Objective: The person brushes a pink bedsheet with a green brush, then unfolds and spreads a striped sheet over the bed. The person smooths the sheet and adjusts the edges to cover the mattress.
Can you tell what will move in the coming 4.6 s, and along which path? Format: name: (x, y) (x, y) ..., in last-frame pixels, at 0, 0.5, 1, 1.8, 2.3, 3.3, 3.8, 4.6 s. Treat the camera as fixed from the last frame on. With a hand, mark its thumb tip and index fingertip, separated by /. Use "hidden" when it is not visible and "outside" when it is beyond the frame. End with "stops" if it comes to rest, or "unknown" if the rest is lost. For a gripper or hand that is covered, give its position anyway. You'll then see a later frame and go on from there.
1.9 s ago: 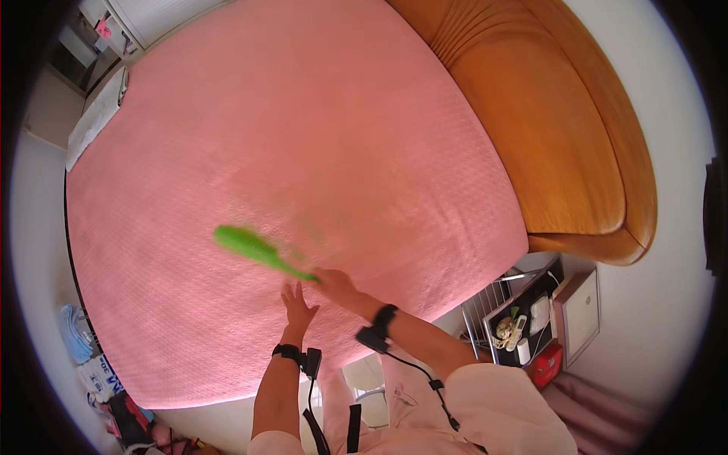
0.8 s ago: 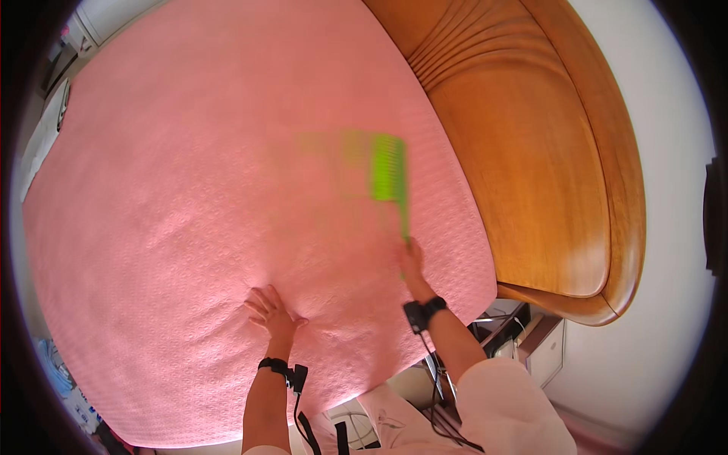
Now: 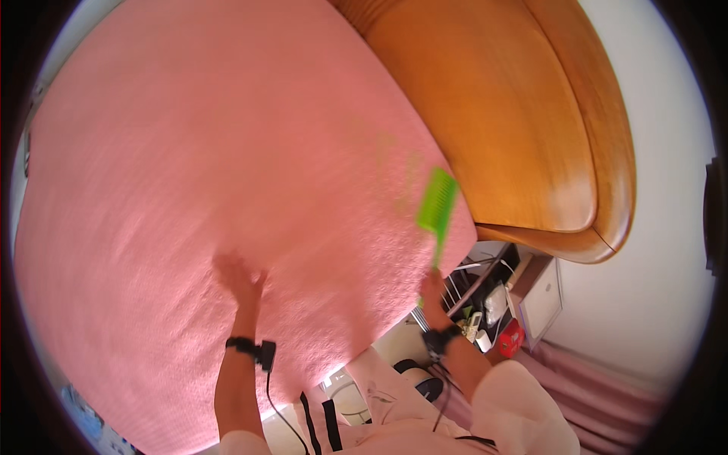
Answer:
green brush: (439, 221) (319, 145) (260, 299) (194, 303) (236, 446) (125, 374) (164, 453) (136, 447)
left hand: (266, 268)/(233, 243) (328, 369)/(330, 351) (295, 445)/(292, 445) outside/(336, 454) outside outside outside outside/(161, 454)
right hand: (430, 270)/(429, 272) (361, 181)/(365, 188) (325, 302)/(335, 301) (238, 325)/(247, 330) (252, 440)/(257, 435) (150, 386)/(159, 391) outside outside

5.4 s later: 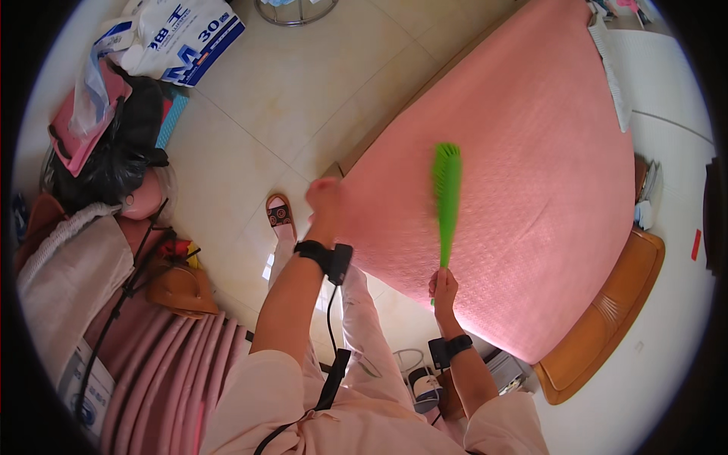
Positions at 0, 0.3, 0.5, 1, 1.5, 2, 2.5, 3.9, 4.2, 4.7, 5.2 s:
green brush: (447, 210) (445, 209) (451, 211) (461, 244) (449, 294) (502, 238) (348, 175) (485, 286) (469, 282) (471, 268) (377, 212)
pink quilted bedsheet: (523, 193) (513, 189) (516, 183) (544, 200) (536, 218) (548, 230) (526, 215) (496, 224) (490, 221) (506, 219) (498, 189)
orange patterned blanket: hidden hidden hidden (402, 204) (387, 211) (401, 203) hidden hidden hidden hidden hidden
left hand: (331, 180)/(325, 178) (308, 200)/(291, 197) (329, 236)/(326, 232) (422, 314)/(419, 307) (349, 301)/(350, 291) (370, 248)/(360, 224) (340, 260)/(336, 254) (334, 253)/(325, 230) (305, 244)/(305, 238) (321, 236)/(319, 228) (196, 222)/(196, 225)
right hand: (443, 269)/(435, 281) (433, 267)/(424, 279) (440, 269)/(431, 280) (440, 270)/(441, 272) (434, 299)/(438, 292) (451, 319)/(456, 317) (347, 268)/(353, 260) (457, 321)/(445, 326) (444, 310)/(431, 315) (440, 303)/(427, 306) (366, 275)/(361, 284)

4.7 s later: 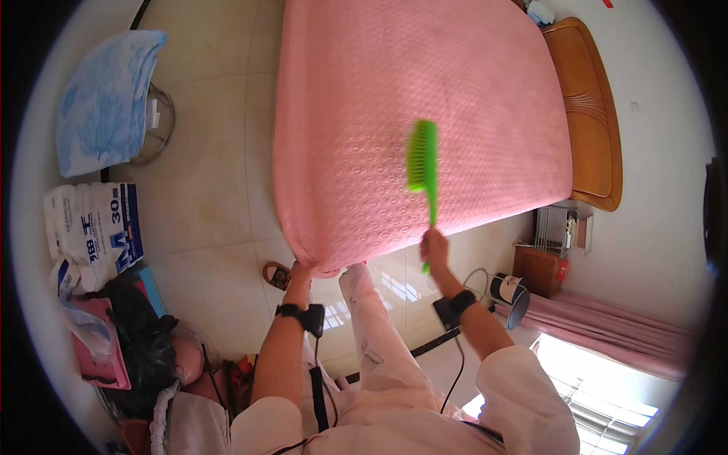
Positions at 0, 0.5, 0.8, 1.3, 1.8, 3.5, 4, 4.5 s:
green brush: (428, 184) (326, 214) (419, 158) (348, 111) (467, 135) outside (410, 2) outside
pink quilted bedsheet: (421, 125) (407, 103) stops
left hand: (314, 265)/(309, 261) (232, 338)/(234, 341) (202, 347)/(202, 343) (157, 306)/(158, 307) (121, 220)/(122, 222) outside outside outside
right hand: (431, 228)/(425, 240) (361, 261)/(364, 269) (423, 202)/(417, 215) (349, 159)/(345, 167) (452, 137)/(446, 139) outside outside outside

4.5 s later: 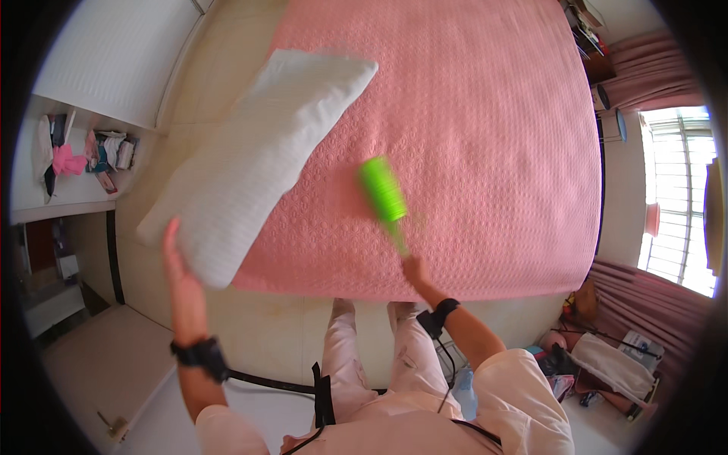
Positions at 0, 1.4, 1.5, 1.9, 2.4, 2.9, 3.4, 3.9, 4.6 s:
green brush: (390, 209) (261, 273) (259, 328) (296, 179) (425, 211) (549, 233) (396, 245) (301, 240) (288, 244)
pink quilted bedsheet: (455, 142) (455, 142) (455, 142) (455, 142) (455, 142) (455, 142) (372, 116) (295, 115) (302, 122)
folded striped sheet: (262, 159) (272, 361) (274, 374) (249, 368) (137, 415) (318, 131) (392, 156) stops
left hand: (176, 234)/(183, 221) (255, 401)/(260, 395) (260, 401)/(263, 395) (239, 403)/(234, 399) (136, 450)/(115, 425) (172, 241)/(168, 220) (237, 263)/(242, 271) (253, 253)/(252, 254) (247, 250)/(248, 246)
right hand: (409, 258)/(409, 265) (296, 281)/(306, 280) (281, 314)/(293, 310) (332, 210)/(343, 222) (447, 250)/(448, 265) (529, 285)/(517, 296) (415, 306)/(412, 320) (316, 297)/(319, 311) (300, 298)/(302, 311)

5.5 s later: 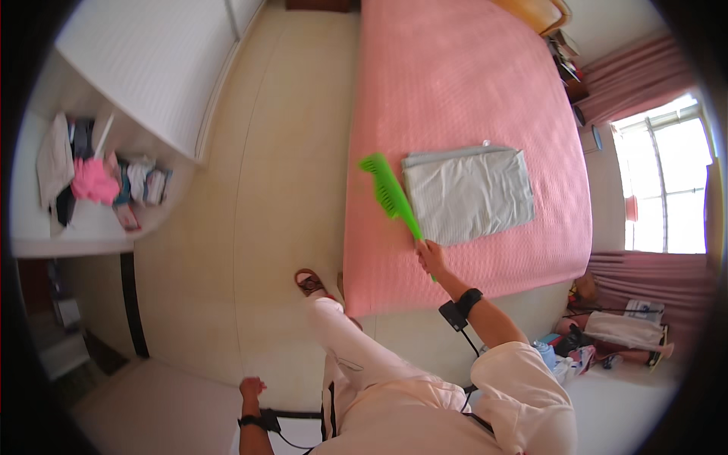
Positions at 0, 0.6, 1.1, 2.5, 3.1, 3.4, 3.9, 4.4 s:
green brush: (398, 202) (483, 151) (435, 106) (449, 65) (421, 31) (463, 47) (466, 25) outside
left hand: (257, 376)/(256, 378) (213, 274)/(214, 277) (199, 185)/(199, 189) (302, 25)/(301, 26) (347, 1)/(346, 2) outside outside outside
right hand: (419, 243)/(419, 254) (471, 163)/(464, 170) (436, 136)/(428, 138) (437, 71)/(430, 72) (418, 40)/(412, 43) (444, 44)/(438, 41) (451, 22)/(444, 22) outside

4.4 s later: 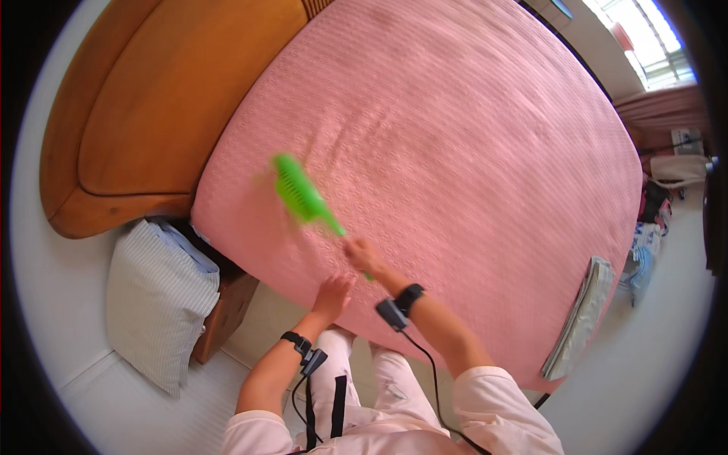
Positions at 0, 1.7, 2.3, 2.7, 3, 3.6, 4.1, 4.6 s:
green brush: (312, 205) (327, 177) (331, 228) (355, 337) (316, 355) (120, 307) (146, 291) hidden
pink quilted bedsheet: (427, 176) (379, 176) (466, 152) stops
left hand: (349, 297)/(355, 279) (203, 223)/(201, 218) (245, 238)/(253, 214) (284, 331)/(295, 309) (321, 365)/(334, 349) (119, 315)/(114, 307) (153, 307)/(143, 294) (223, 256)/(219, 260)
right hand: (351, 242)/(353, 255) (338, 233)/(337, 245) (351, 283)/(353, 288) (390, 370)/(400, 369) (372, 383)/(387, 377) (409, 374)/(412, 366) (412, 438)/(414, 438) (406, 438)/(405, 436)

